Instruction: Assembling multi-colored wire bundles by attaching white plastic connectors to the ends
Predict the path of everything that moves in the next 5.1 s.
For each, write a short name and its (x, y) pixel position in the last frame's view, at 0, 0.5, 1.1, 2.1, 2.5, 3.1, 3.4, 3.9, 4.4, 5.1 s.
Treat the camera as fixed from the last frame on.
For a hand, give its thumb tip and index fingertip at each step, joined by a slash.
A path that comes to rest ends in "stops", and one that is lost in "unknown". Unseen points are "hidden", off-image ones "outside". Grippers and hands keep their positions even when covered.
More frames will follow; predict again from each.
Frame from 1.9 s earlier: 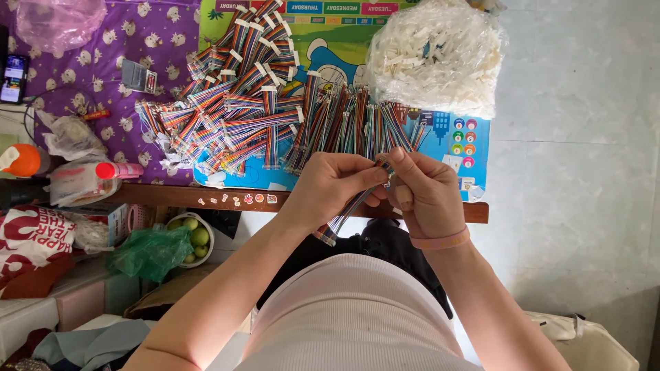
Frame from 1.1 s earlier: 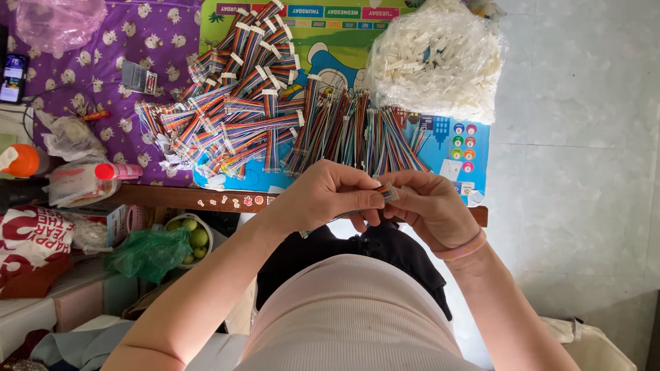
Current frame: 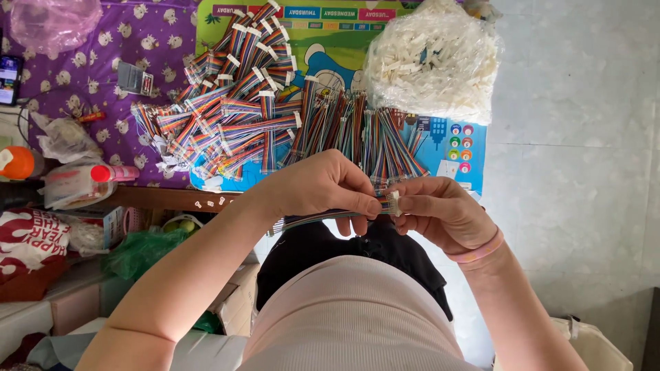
multi-colored wire bundle: (330, 214) (330, 217) (329, 218) (330, 201) (329, 196) (294, 174) (254, 121) stops
white plastic connector: (395, 203) (392, 204) (386, 202) (384, 192) (384, 187) (343, 171) (320, 148) (283, 111) stops
multi-colored wire bundle: hidden hidden hidden hidden hidden hidden (400, 146) (396, 147) (384, 116) (359, 126)
left hand: (381, 211)/(376, 217) (377, 213)/(376, 218) (376, 213)/(374, 220) (370, 193)/(364, 214) (369, 187)/(358, 206) (331, 171)/(326, 187) (301, 128)/(301, 107) (373, 184)/(378, 183) (388, 156)/(385, 161) (399, 168)/(387, 196)
right hand: (403, 203)/(391, 195) (403, 204)/(389, 197) (391, 204)/(385, 196) (385, 194)/(382, 191) (384, 188)/(382, 183) (383, 178)/(380, 178) (411, 172)/(421, 176) (421, 164)/(416, 170) (386, 185)/(380, 195) (379, 190)/(380, 210)

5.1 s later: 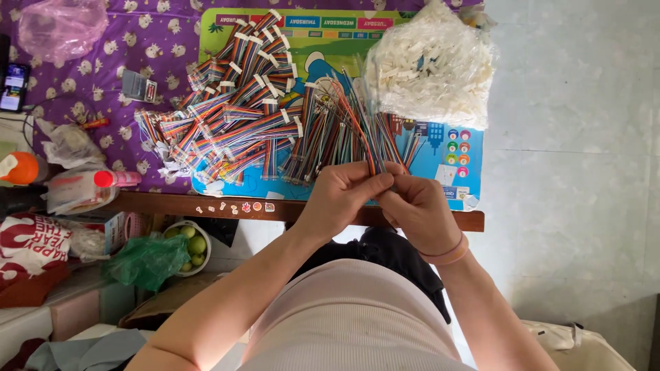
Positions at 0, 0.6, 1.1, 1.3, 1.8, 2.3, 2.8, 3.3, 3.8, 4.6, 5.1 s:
multi-colored wire bundle: (361, 129) (352, 144) (357, 190) (359, 210) (354, 219) (354, 215) (359, 220) (343, 224) (348, 200) (341, 214) (324, 221)
left hand: (400, 170)/(388, 197) (356, 126)/(368, 127) (381, 154)/(386, 162) (396, 181)/(388, 193) (382, 191)/(381, 195) (384, 187)/(382, 193) (381, 197)/(382, 198) (381, 191)/(381, 193) (383, 180)/(388, 180) (378, 213)/(382, 213) (373, 220)/(373, 223)
right hand: (381, 192)/(382, 212) (378, 198)/(382, 218) (404, 165)/(389, 159) (388, 152)/(381, 161) (383, 158)/(381, 180) (390, 153)/(380, 174) (394, 162)/(383, 177) (378, 166)/(371, 175) (398, 155)/(384, 164) (391, 203)/(379, 176) (393, 207)/(382, 192)

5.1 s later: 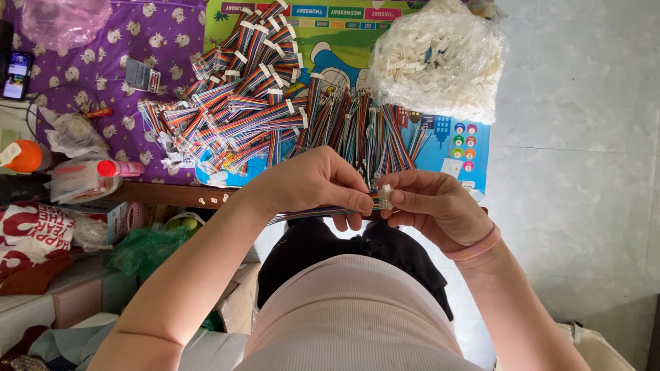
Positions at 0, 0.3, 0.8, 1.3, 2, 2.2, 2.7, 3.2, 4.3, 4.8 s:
multi-colored wire bundle: (325, 211) (326, 210) (329, 207) (328, 208) (327, 205) (327, 208) (328, 204) (331, 208) (351, 175) (324, 178)
white plastic connector: (386, 197) (387, 197) (392, 196) (386, 194) (389, 200) (386, 200) (384, 199) (383, 199) (398, 177) (386, 177)
left hand: (375, 210)/(374, 214) (375, 211)/(375, 214) (379, 206)/(384, 207) (376, 210)/(379, 212) (374, 213)/(378, 215) (373, 211)/(377, 213) (375, 207)/(375, 216) (368, 199)/(366, 219) (384, 174)/(380, 165) (377, 181)/(375, 190)
right hand: (394, 199)/(383, 185) (397, 201)/(384, 186) (402, 199)/(389, 185) (396, 198)/(386, 188) (397, 203)/(390, 197) (393, 203)/(386, 201) (387, 203)/(385, 200) (383, 202)/(383, 200) (402, 178)/(398, 178) (392, 180)/(386, 180)

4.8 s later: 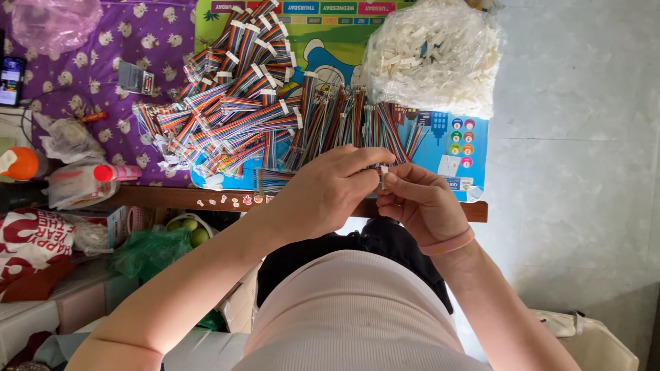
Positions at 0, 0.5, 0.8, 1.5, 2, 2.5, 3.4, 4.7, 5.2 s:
multi-colored wire bundle: (320, 179) (251, 115) hidden hidden hidden hidden hidden hidden hidden
white plastic connector: (384, 176) (284, 102) hidden hidden hidden hidden hidden hidden hidden
multi-colored wire bundle: hidden hidden hidden (390, 140) (372, 132) (350, 135) (339, 195) (324, 198) (317, 196)
handful of white plastic connectors: hidden hidden hidden (453, 67) (406, 185) hidden hidden (394, 187) (401, 201)
left hand: (373, 182)/(371, 191) (284, 116)/(277, 91) (319, 147)/(320, 121) (403, 173)/(398, 174) (383, 177)/(374, 170) (377, 147)/(383, 154) (382, 159)/(380, 168) (365, 191)/(368, 199) (366, 193)/(365, 199)
right hand: (390, 179)/(383, 179) (452, 64)/(441, 56) (381, 86)/(402, 47) (460, 49)/(451, 49) (388, 163)/(389, 176) (371, 190)/(367, 191) (392, 135)/(378, 141) (373, 166)/(368, 157) (370, 189)/(364, 179)

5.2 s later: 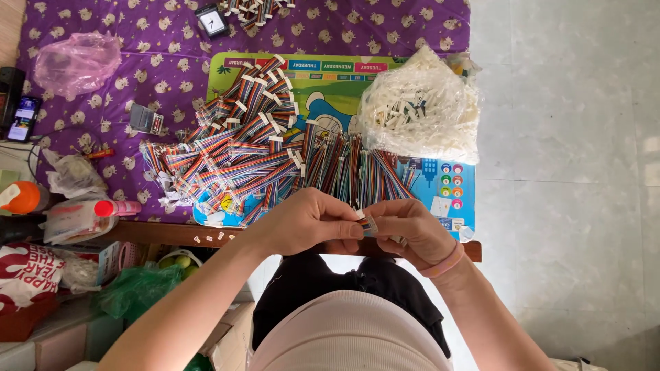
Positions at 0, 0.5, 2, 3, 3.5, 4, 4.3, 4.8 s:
multi-colored wire bundle: (320, 235) (313, 248) (320, 239) (321, 230) (317, 218) (326, 200) (321, 191) (330, 187)
white plastic connector: (361, 214) (369, 230) (371, 228) (372, 222) (368, 218) (382, 202) (381, 202) (387, 197)
handful of white plastic connectors: (398, 240) (409, 246) hidden (402, 219) (396, 217) (407, 226) (413, 231) (416, 229)
left hand: (365, 233)/(365, 238) (360, 244)/(355, 250) (359, 237)/(358, 240) (357, 224)/(354, 238) (355, 215)/(343, 229) (365, 224)/(365, 207) (358, 206)/(365, 202) (369, 204)/(364, 205)
right hand: (368, 228)/(363, 219) (379, 234)/(371, 224) (373, 231)/(370, 223) (374, 225)/(370, 219) (368, 218)/(367, 216) (384, 207)/(379, 205) (387, 204)/(378, 201) (390, 200)/(385, 199)

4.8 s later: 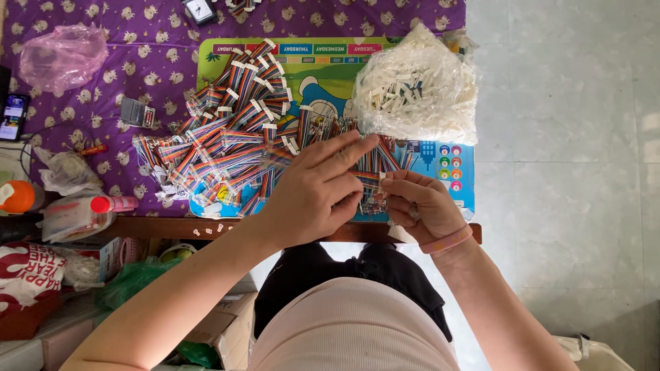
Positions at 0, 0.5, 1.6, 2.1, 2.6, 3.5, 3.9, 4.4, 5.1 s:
multi-colored wire bundle: (322, 173) (317, 182) (314, 194) (306, 192) (244, 142) (250, 139) stops
white plastic connector: (383, 182) (378, 188) (375, 197) (365, 196) (330, 165) (265, 106) stops
handful of white plastic connectors: (414, 214) (410, 219) (406, 228) (397, 225) (394, 225) (389, 226) hidden hidden hidden
multi-colored wire bundle: hidden hidden hidden hidden (388, 156) (376, 162) (361, 149) (333, 197) (335, 211)
left hand: (364, 190)/(360, 191) (362, 195)/(360, 195) (360, 204)/(361, 206) (352, 201)/(353, 206) (274, 135)/(273, 140) (373, 183)/(369, 190) (379, 187)/(381, 193) (356, 153)/(363, 160) (371, 173)/(373, 179)
right hand: (387, 186)/(381, 185) (384, 194)/(378, 191) (379, 201)/(371, 196) (369, 201)/(364, 198) (405, 166)/(401, 179) (388, 203)/(386, 218) (368, 203)/(362, 208) (378, 160)/(367, 174) (396, 150)/(374, 162)

